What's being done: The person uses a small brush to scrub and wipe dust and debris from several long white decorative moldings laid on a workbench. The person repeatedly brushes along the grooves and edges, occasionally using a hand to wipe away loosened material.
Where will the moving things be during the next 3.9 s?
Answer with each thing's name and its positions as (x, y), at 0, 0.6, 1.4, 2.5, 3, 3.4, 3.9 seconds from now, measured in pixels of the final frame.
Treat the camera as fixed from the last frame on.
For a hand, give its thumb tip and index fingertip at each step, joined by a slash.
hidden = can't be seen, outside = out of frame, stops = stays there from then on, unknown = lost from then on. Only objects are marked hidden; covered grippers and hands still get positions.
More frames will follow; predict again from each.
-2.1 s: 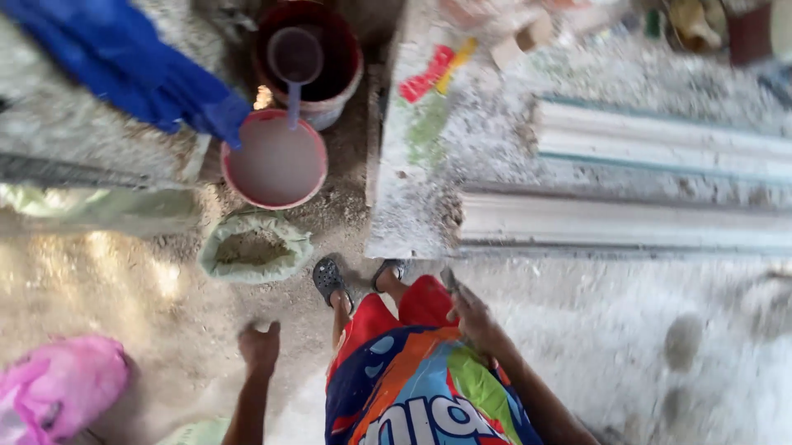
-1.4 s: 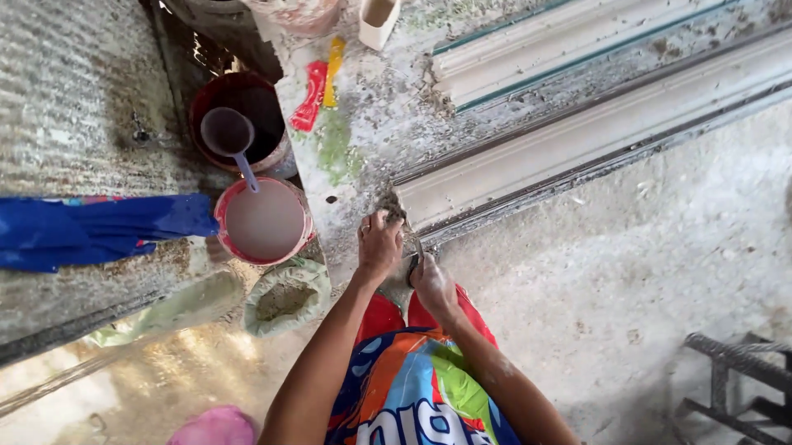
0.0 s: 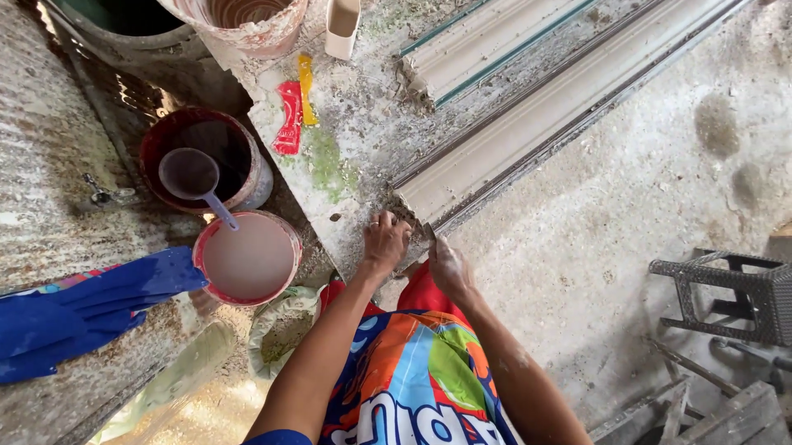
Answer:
wooden-handled metal scraper: (432, 239) (419, 232) (402, 212) (428, 223) (438, 208) (427, 255) (403, 211)
left hand: (404, 234)/(404, 232) (404, 243)/(409, 243) (397, 223)/(399, 213) (404, 226)/(401, 227) (396, 224)/(390, 213) (410, 198)/(411, 182) (383, 188)/(391, 186)
right hand: (430, 246)/(431, 252) (412, 229)/(414, 240) (399, 231)/(405, 236) (408, 216)/(413, 222) (405, 179)/(411, 191) (423, 270)/(423, 250) (397, 231)/(393, 214)

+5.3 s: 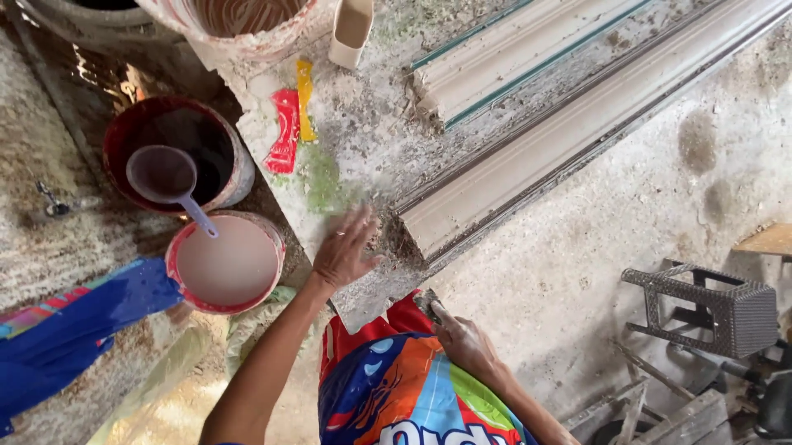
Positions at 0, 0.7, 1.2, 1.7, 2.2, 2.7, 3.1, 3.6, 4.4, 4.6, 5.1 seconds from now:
wooden-handled metal scraper: (434, 310) (469, 318) (475, 340) (476, 345) (445, 321) (462, 222) (452, 141) (442, 123) (438, 116) (436, 112) (429, 97)
left hand: (387, 256)/(379, 216) (393, 245)/(388, 226) (381, 256)/(378, 220) (406, 262)/(398, 237) (292, 383)/(277, 384) (366, 228)/(362, 215) (412, 134)/(412, 121) (422, 110)/(420, 109) (430, 90)/(434, 91) (422, 72)/(421, 86) (440, 86)/(446, 86)
right hand: (435, 329)/(434, 304) (466, 332)/(470, 308) (475, 357)/(478, 335) (475, 359)/(479, 341) (446, 340)/(448, 315) (457, 220)/(455, 207) (446, 146)/(445, 159) (442, 129)/(440, 140) (439, 129)/(443, 140) (435, 117)/(436, 130) (424, 104)/(427, 121)

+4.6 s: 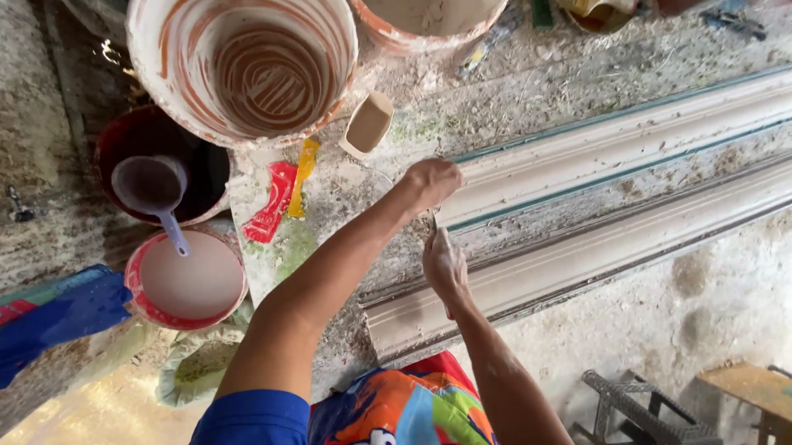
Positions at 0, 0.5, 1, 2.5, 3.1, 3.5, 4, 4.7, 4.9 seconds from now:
wooden-handled metal scraper: (436, 229) (431, 218) (441, 252) (423, 251) (420, 207) (402, 227) (479, 267) (442, 272) (385, 286)
left hand: (435, 179)/(430, 191) (449, 197)/(455, 199) (459, 199)/(458, 200) (427, 172)/(434, 168) (418, 168)/(418, 174) (406, 191)/(410, 192) (420, 237)/(419, 208) (375, 295)/(379, 279) (341, 318)/(340, 299)
right hand: (432, 236)/(431, 242) (423, 226)/(423, 238) (420, 218)/(421, 226) (413, 261)/(414, 248) (397, 220)/(399, 201) (390, 241)/(386, 218) (477, 279)/(468, 268) (439, 279)/(428, 282) (392, 292)/(386, 296)

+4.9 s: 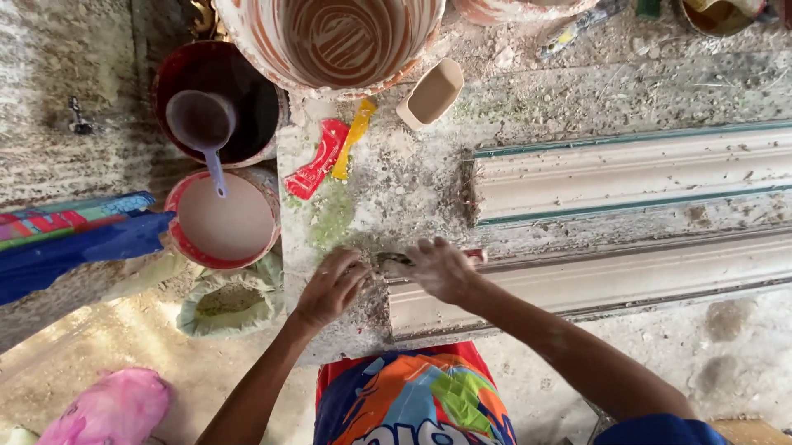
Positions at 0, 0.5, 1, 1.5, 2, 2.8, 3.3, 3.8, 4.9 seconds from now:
wooden-handled metal scraper: (415, 258) (417, 261) (438, 308) (340, 257) (324, 307) (285, 333) (339, 385) (392, 414) (412, 334)
left hand: (366, 281)/(368, 263) (399, 267)/(396, 232) (310, 328)/(312, 324) (274, 281)/(283, 271) (272, 310)/(288, 302) (277, 324)/(295, 311) (270, 342)/(290, 328) (212, 397)/(201, 385) (353, 345)/(355, 324)
right hand: (421, 266)/(414, 269) (427, 270)/(418, 269) (444, 328)/(437, 305) (348, 260)/(346, 258) (327, 318)/(335, 314) (299, 344)/(279, 324) (302, 377)/(320, 356) (371, 420)/(380, 386) (412, 336)/(405, 329)

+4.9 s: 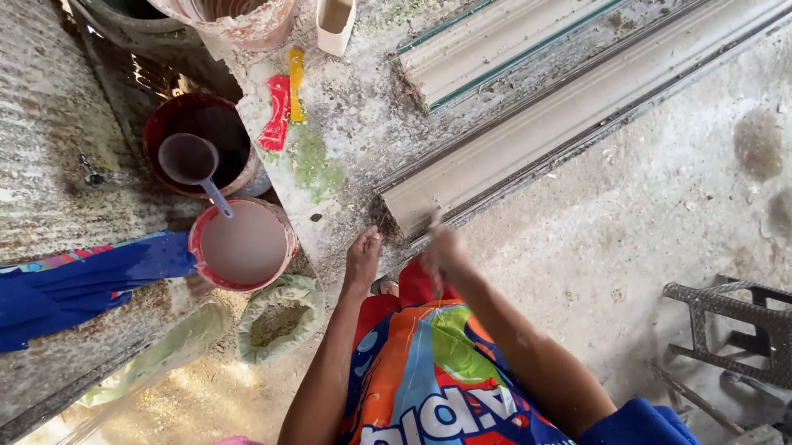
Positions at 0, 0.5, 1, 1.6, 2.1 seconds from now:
wooden-handled metal scraper: (436, 235) (473, 234) (498, 247) (487, 98) (468, 106)
left hand: (376, 236)/(374, 228) (312, 271)/(305, 267) (319, 242)/(313, 237) (445, 100)/(425, 107) (363, 170)/(372, 185)
right hand: (435, 234)/(428, 235) (468, 233)/(463, 236) (494, 248)/(495, 254) (493, 100)/(490, 103) (467, 114)/(460, 116)

